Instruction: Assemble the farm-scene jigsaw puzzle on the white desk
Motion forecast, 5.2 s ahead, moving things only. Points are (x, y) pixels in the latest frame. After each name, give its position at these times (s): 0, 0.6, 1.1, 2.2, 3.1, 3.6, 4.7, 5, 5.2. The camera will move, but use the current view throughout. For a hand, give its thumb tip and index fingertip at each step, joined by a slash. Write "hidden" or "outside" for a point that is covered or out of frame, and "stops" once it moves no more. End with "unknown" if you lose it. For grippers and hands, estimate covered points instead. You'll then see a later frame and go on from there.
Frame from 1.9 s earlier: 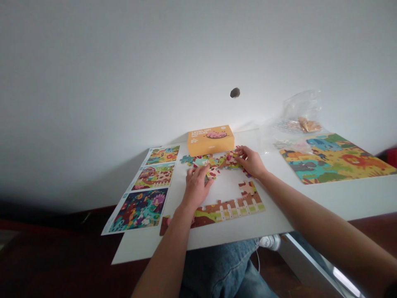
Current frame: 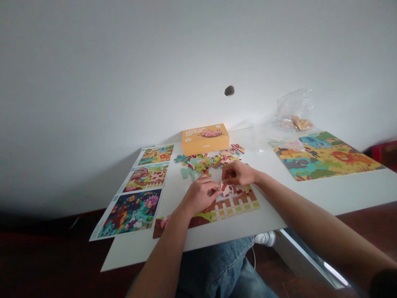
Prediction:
white, brown and yellow puzzle piece: (226, 190) (221, 185) (221, 186) (228, 191) (230, 187) (231, 189) (220, 181) (217, 163) (226, 153)
left hand: (221, 191)/(221, 191) (215, 180)/(216, 174) (216, 181)/(214, 171) (227, 197)/(230, 192) (232, 200)/(237, 193) (234, 221)/(238, 193) (219, 181)/(219, 186) (209, 177)/(209, 176) (206, 180)/(204, 172)
right hand: (225, 185)/(225, 183) (222, 180)/(220, 173) (222, 181)/(223, 179) (224, 175)/(234, 175) (223, 174)/(234, 174) (233, 154)/(241, 160) (224, 166)/(222, 162) (223, 166)/(223, 168) (231, 154)/(233, 160)

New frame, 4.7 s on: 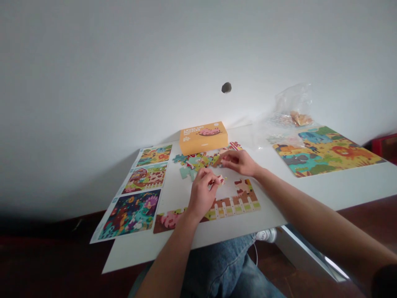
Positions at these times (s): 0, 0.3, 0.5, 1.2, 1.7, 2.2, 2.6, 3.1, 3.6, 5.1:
white, brown and yellow puzzle piece: (219, 180) (216, 162) (224, 152) hidden hidden hidden hidden hidden hidden hidden
left hand: (219, 180)/(219, 185) (208, 176)/(208, 175) (205, 179)/(203, 171) (196, 179)/(198, 178) (202, 176)/(200, 172) (201, 178)/(203, 176) (205, 179)/(204, 176) (205, 180)/(205, 174) (205, 180)/(204, 174) (215, 186)/(214, 175)
right hand: (223, 164)/(221, 160) (222, 164)/(222, 167) (230, 152)/(232, 158) (225, 165)/(224, 153) (228, 162)/(226, 153) (231, 147)/(234, 151) (241, 140)/(241, 148) (226, 161)/(226, 146) (232, 157)/(227, 152) (228, 161)/(220, 154)

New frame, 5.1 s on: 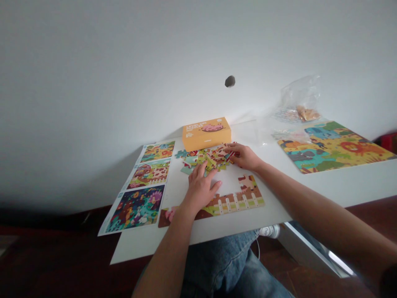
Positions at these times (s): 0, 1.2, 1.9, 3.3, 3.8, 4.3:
pale pink puzzle piece with brown spots: (229, 151) (233, 139) (230, 146) (229, 185) stops
left hand: (218, 182)/(217, 171) (218, 182)/(218, 171) (218, 182)/(218, 171) (223, 179)/(223, 174) (230, 193)/(227, 171) (232, 200)/(228, 175)
right hand: (232, 158)/(223, 151) (238, 143)/(240, 139) (235, 146)/(234, 147) (232, 183)/(238, 180) (234, 185)/(241, 181) (236, 186)/(245, 181)

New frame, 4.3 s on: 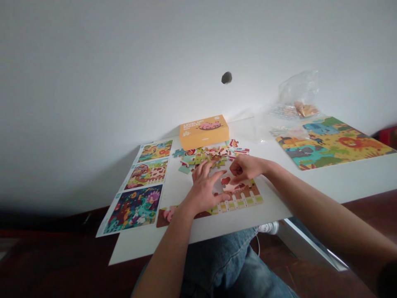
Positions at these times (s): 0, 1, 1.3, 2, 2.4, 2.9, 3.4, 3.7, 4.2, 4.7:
pale pink puzzle piece with brown spots: (230, 184) (230, 182) (230, 183) (230, 183) (229, 183) (230, 184) (234, 179) stops
left hand: (230, 198)/(226, 173) (229, 196)/(236, 195) (228, 196)/(235, 194) (228, 197)/(232, 193) (221, 204)/(223, 193) (222, 203)/(223, 195) (220, 204)/(223, 195) (221, 204)/(225, 195) (211, 178)/(214, 171) (203, 175)/(207, 169)
right hand: (234, 184)/(243, 179) (234, 185)/(242, 179) (235, 183)/(243, 176) (229, 179)/(232, 182) (231, 178)/(232, 180) (231, 187)/(228, 188) (234, 180)/(231, 182) (227, 161)/(224, 160) (224, 163)/(220, 150) (225, 161)/(222, 151)

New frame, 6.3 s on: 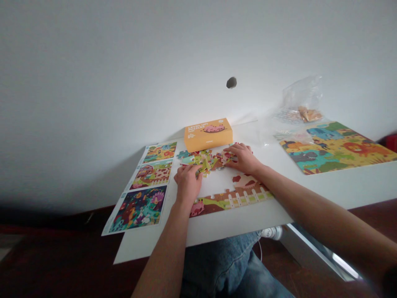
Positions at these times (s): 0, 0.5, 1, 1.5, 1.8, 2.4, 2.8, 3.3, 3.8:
pink cow-face puzzle piece: (218, 161) (216, 164) (220, 172) (227, 182) (228, 183) (229, 183) (228, 183) (227, 182) (222, 185)
left hand: (200, 174)/(202, 167) (215, 172)/(215, 170) (213, 171)/(215, 171) (220, 179)/(221, 177) (225, 189)/(223, 177) (226, 194)/(225, 178) (228, 195)/(222, 178) (227, 204)/(222, 175) (227, 204)/(220, 169)
right hand: (225, 164)/(224, 152) (219, 170)/(217, 154) (220, 173)/(222, 174) (226, 175)/(229, 175) (229, 175)/(232, 175) (229, 167)/(234, 168) (229, 181)/(229, 176) (228, 183)/(227, 174) (221, 178)/(219, 174)

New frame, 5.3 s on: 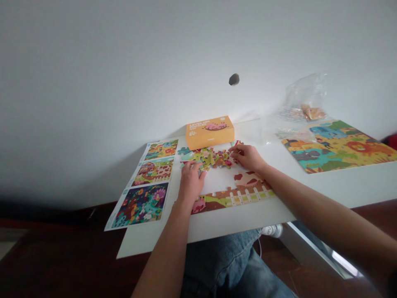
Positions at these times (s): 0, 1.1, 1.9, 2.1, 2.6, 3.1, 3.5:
left hand: (204, 171)/(203, 164) (203, 172)/(203, 166) (206, 177)/(208, 162) (194, 173)/(195, 161) (200, 173)/(205, 166) (199, 177)/(212, 164) (200, 169)/(195, 161)
right hand: (233, 155)/(229, 152) (238, 149)/(236, 144) (221, 172)/(217, 165) (225, 163)/(225, 162) (223, 166)/(222, 165) (230, 156)/(228, 157) (231, 157)/(229, 159)

